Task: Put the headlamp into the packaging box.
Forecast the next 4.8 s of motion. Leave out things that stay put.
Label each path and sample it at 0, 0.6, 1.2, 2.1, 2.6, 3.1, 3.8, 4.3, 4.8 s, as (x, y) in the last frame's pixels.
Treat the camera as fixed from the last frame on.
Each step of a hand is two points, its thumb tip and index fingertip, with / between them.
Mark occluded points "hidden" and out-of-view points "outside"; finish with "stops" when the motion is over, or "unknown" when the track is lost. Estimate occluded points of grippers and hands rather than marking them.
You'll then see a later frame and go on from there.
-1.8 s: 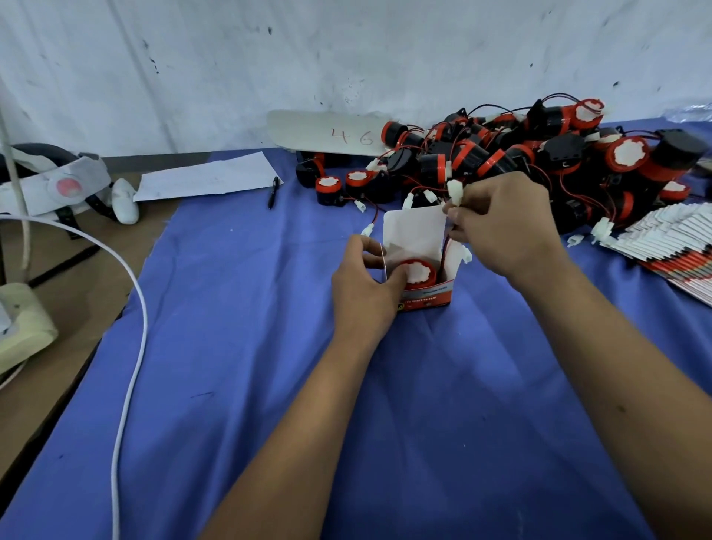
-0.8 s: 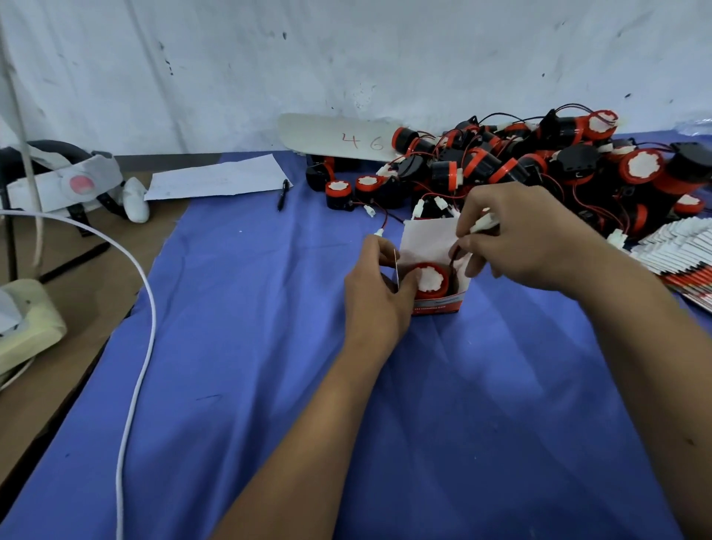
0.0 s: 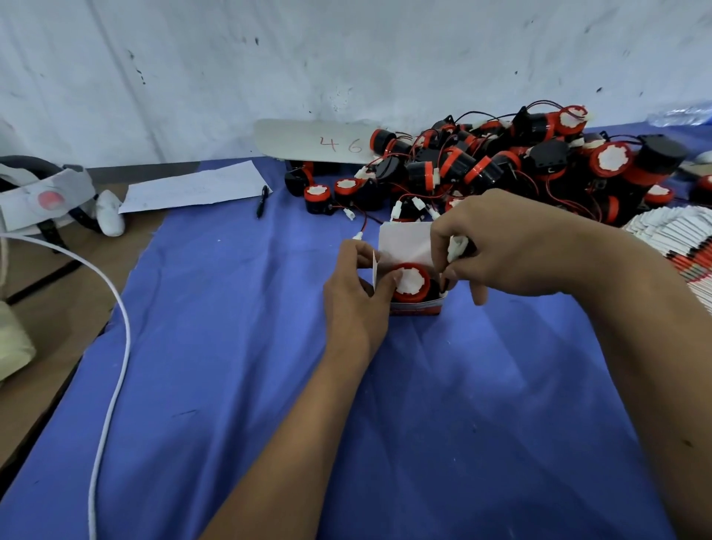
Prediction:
red and white packaging box: (408, 283) (418, 293) (413, 295) (411, 291) (407, 292) (414, 294) (418, 291) (417, 293) (422, 286)
left hand: (394, 267)/(376, 262) (403, 271)/(377, 262) (407, 270)/(382, 266) (389, 285)/(387, 276) (400, 271)/(386, 276) (412, 310)/(382, 283) (408, 317)/(384, 290) stops
right hand: (450, 265)/(445, 274) (422, 235)/(421, 241) (431, 262)/(421, 271) (378, 247)/(413, 286) (391, 241)/(398, 278) (395, 268)/(402, 287) (402, 287)/(400, 299) (405, 281)/(402, 293) (433, 271)/(438, 251)

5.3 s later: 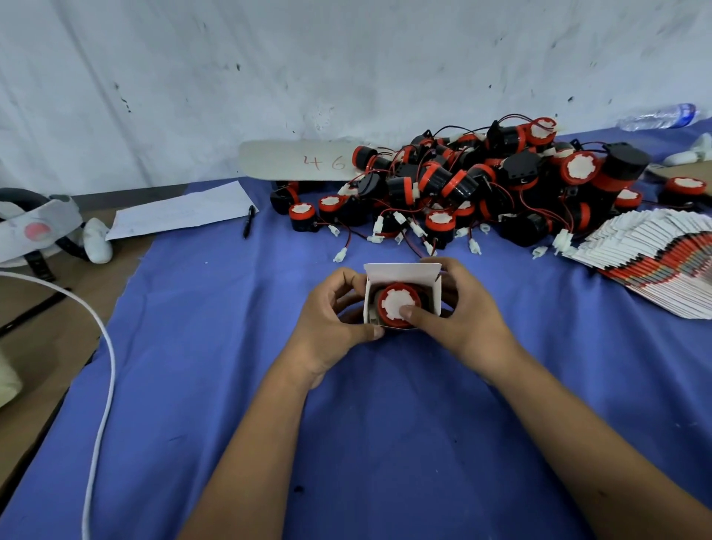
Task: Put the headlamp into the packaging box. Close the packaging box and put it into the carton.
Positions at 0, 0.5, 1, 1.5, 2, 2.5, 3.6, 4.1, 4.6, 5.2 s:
red and white packaging box: (402, 301) (389, 305) (389, 315) (405, 315) (389, 312) (394, 308) (398, 309) (397, 306) (398, 310) (404, 304)
black and red headlamp: (397, 304) (393, 311) (389, 331) (396, 303) hidden hidden hidden hidden hidden hidden
left hand: (380, 336)/(364, 304) (394, 294)/(372, 285) (384, 285)/(390, 278) (413, 302)/(400, 285) (391, 285)/(390, 293) (379, 277)/(375, 286) (401, 309)/(390, 291) (393, 284)/(393, 288) (398, 297)/(395, 290) (409, 298)/(389, 263)
right hand: (403, 311)/(418, 267) (399, 300)/(397, 275) (398, 305)/(395, 284) (415, 296)/(406, 257) (405, 295)/(390, 269) (401, 293)/(393, 269) (399, 302)/(386, 285) (418, 276)/(403, 292) (404, 299)/(394, 285) (409, 296)/(398, 268)

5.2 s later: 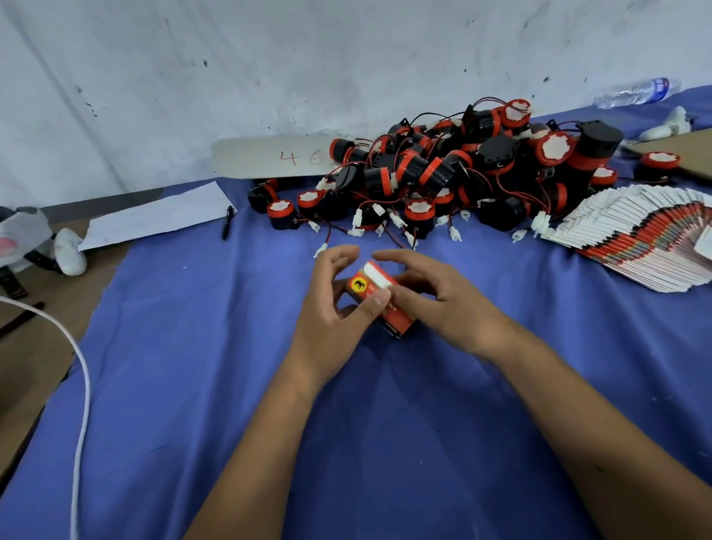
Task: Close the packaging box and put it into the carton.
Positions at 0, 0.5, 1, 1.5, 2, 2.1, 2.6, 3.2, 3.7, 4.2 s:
red and white packaging box: (382, 297) (381, 295) (378, 297) (379, 291) (384, 294) (384, 292) (362, 285) (358, 279) (350, 278) (370, 280)
left hand: (385, 291)/(365, 256) (409, 327)/(382, 261) (408, 318)/(381, 261) (405, 326)/(372, 258) (411, 316)/(381, 256) (399, 318)/(378, 259) (377, 313)/(352, 261) (381, 299)/(346, 258) (378, 291)/(334, 256) (398, 313)/(363, 260)
right hand: (386, 288)/(374, 261) (387, 287)/(374, 250) (383, 292)/(376, 251) (390, 283)/(385, 245) (389, 276)/(368, 244) (389, 273)/(365, 241) (373, 281)/(375, 268) (385, 282)/(380, 269) (375, 291)/(370, 272) (381, 289)/(370, 257)

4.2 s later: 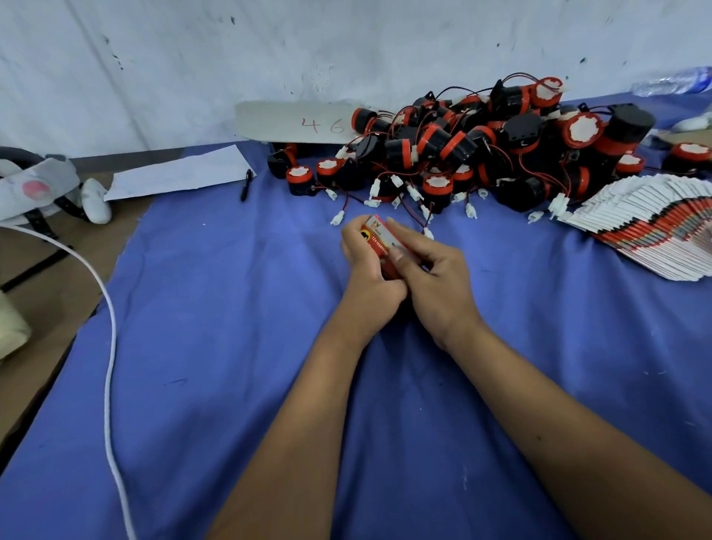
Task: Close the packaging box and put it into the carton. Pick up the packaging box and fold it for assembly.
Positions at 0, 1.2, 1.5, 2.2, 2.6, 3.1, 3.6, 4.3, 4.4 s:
red and white packaging box: (384, 246) outside hidden hidden hidden hidden hidden hidden hidden
red and white packaging box: hidden hidden outside outside outside outside (486, 201) (382, 236) (380, 234)
left hand: (408, 278)/(379, 225) outside unknown
right hand: (395, 253)/(387, 222) outside unknown

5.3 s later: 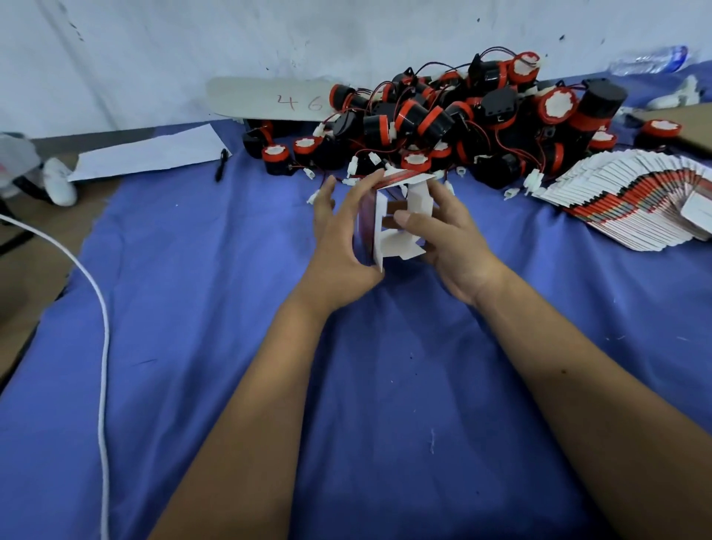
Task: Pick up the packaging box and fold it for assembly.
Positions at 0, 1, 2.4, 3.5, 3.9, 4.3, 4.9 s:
red and white packaging box: (392, 217) (362, 225) (362, 211) (390, 216) (387, 218) (394, 216) (379, 224)
left hand: (374, 266)/(377, 182) (380, 213)/(346, 172) (337, 190)/(347, 191) (408, 247)/(371, 174) (402, 244)/(375, 183) (408, 246)/(381, 178) (378, 216)/(379, 216)
right hand: (395, 219)/(398, 188) (356, 279)/(371, 183) (365, 216)/(374, 166) (389, 215)/(399, 196) (393, 220)/(391, 206) (396, 216)/(398, 196) (380, 258)/(385, 262)

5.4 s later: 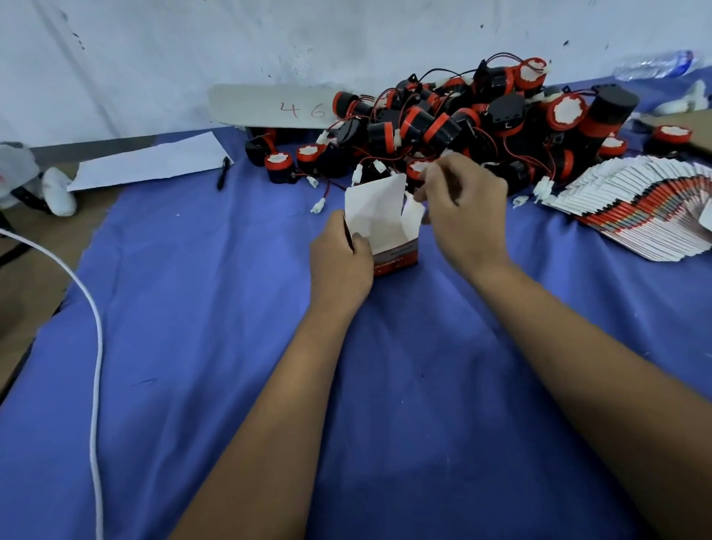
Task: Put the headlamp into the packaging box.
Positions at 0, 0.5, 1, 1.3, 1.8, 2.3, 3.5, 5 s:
red and white packaging box: (382, 236) (384, 230) (356, 232) (350, 231) (351, 235) (382, 243) (385, 255) (389, 252)
black and red headlamp: (442, 131) (443, 127) (419, 227) (414, 244) (434, 228) (417, 204) (386, 236) (393, 245)
black and red headlamp: (416, 124) (416, 124) (418, 159) (423, 197) (452, 201) stops
left hand: (347, 236)/(354, 231) (368, 221)/(357, 224) (332, 224)/(325, 228) (323, 226)/(320, 230) (322, 231)/(322, 236) (365, 231)/(362, 234) (357, 230)/(380, 232) (384, 233)/(380, 229)
right hand: (433, 168)/(423, 183) (441, 171)/(430, 132) (396, 216)/(446, 237) (399, 249)/(399, 216) (411, 243)/(431, 189) (390, 209)/(421, 178) (392, 261)/(395, 226) (401, 221)/(391, 210)

